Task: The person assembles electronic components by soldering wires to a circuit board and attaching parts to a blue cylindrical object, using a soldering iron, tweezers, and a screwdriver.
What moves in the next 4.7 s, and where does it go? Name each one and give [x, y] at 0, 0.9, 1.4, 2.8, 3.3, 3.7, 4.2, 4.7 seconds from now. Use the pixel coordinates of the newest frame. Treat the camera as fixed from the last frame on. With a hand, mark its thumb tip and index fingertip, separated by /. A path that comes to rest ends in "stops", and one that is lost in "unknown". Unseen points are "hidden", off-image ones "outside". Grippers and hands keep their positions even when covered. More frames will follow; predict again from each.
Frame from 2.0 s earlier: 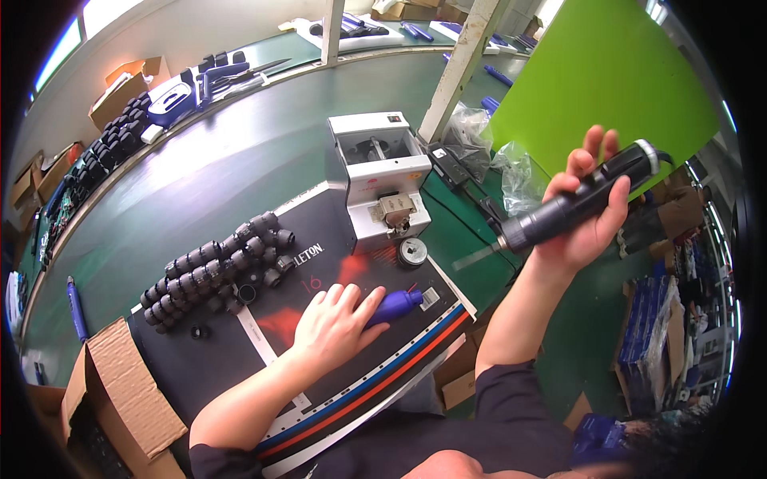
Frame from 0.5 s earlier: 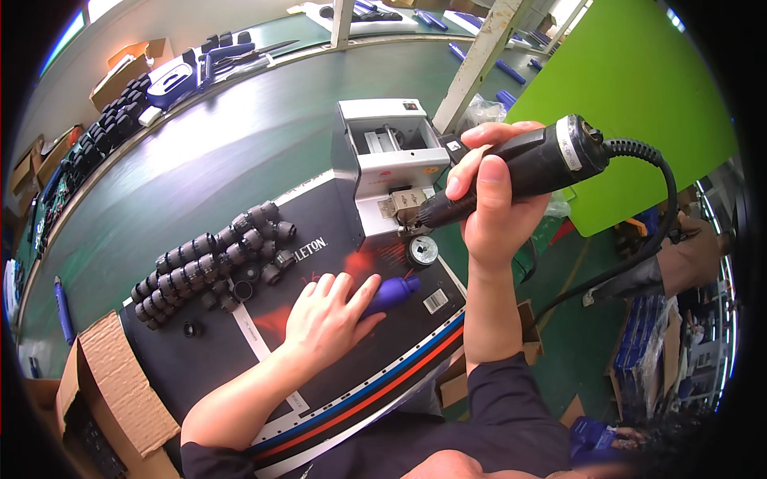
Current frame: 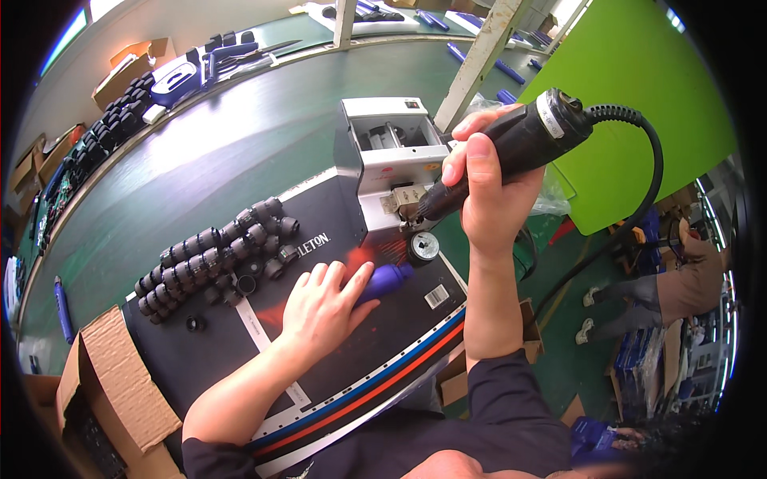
black corded electric screwdriver: [506, 152] [512, 222] [490, 219] [456, 218] stops
blue cylindrical housing: [369, 286] [363, 278] [360, 277] [320, 263] [315, 280] [324, 341] stops
black plastic end cap: hidden hidden hidden [396, 246] [386, 267] [386, 337] stops
left hand: [372, 304]/[370, 266] [364, 294]/[363, 259] [364, 293]/[364, 259] [344, 276]/[327, 238] [348, 293]/[340, 248] [349, 356]/[345, 316] [357, 366]/[352, 328] [357, 350]/[341, 307]
right hand: [470, 137]/[491, 111] [499, 232]/[513, 172] [461, 234]/[472, 179] [378, 266]/[383, 235] [385, 282]/[386, 250] [385, 352]/[385, 322] [387, 359]/[386, 332] [409, 334]/[394, 313]

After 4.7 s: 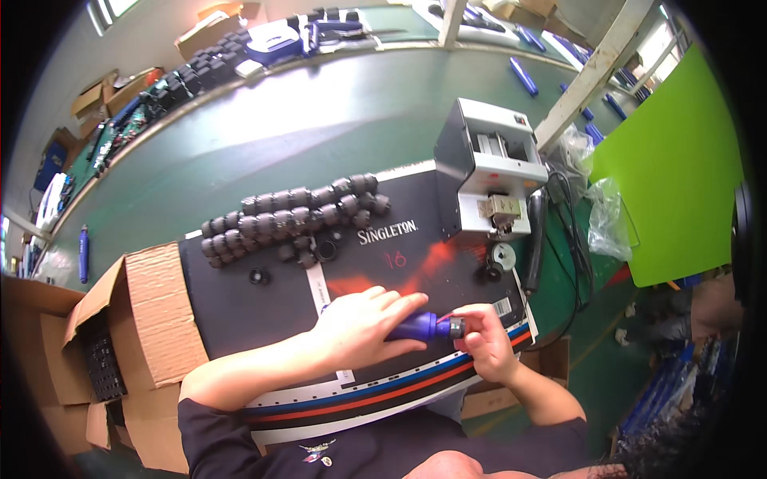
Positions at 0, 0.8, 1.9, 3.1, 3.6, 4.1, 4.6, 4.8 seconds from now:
black corded electric screwdriver: [535, 237] [535, 237] [535, 237] [535, 237] [535, 237] [536, 234] [630, 263] [638, 224]
blue cylindrical housing: [393, 326] [195, 162] [176, 174] stops
blue cylindrical housing: [524, 75] [524, 75] [524, 75] [498, 90] [575, 117] [433, 279] stops
black plastic end cap: [457, 327] [196, 129] [181, 139] stops
left hand: [417, 339]/[413, 294] [249, 155]/[249, 134] [390, 332]/[390, 307] [384, 331]/[393, 320] [412, 315]/[420, 303] [427, 302]/[430, 258] [422, 296]/[420, 257] [419, 293]/[428, 260]
right hand: [468, 336]/[457, 313] [453, 327]/[440, 320] [495, 282]/[477, 284] [485, 106]/[491, 106] [556, 169]/[563, 151] [534, 223]/[556, 212] [669, 250]/[655, 208] [647, 216]/[670, 177]

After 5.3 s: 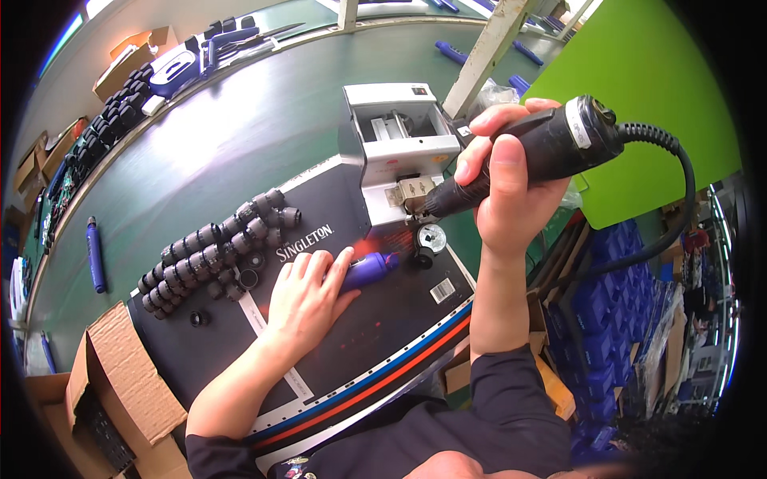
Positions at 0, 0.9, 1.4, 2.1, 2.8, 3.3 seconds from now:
black corded electric screwdriver: [521, 156] [493, 225] [466, 216] [466, 203] [476, 225] [476, 225]
black plastic end cap: [423, 257] [423, 257] [423, 257] [423, 257] [410, 273] [411, 277]
left hand: [353, 294]/[348, 256] [354, 286]/[346, 250] [357, 286]/[344, 253] [349, 291]/[339, 260] [343, 297]/[349, 260] [331, 295]/[345, 259]
right hand: [496, 139]/[533, 105] [470, 236]/[503, 150] [437, 231]/[462, 160] [461, 222]/[477, 195] [409, 294]/[409, 257] [406, 294]/[409, 262]

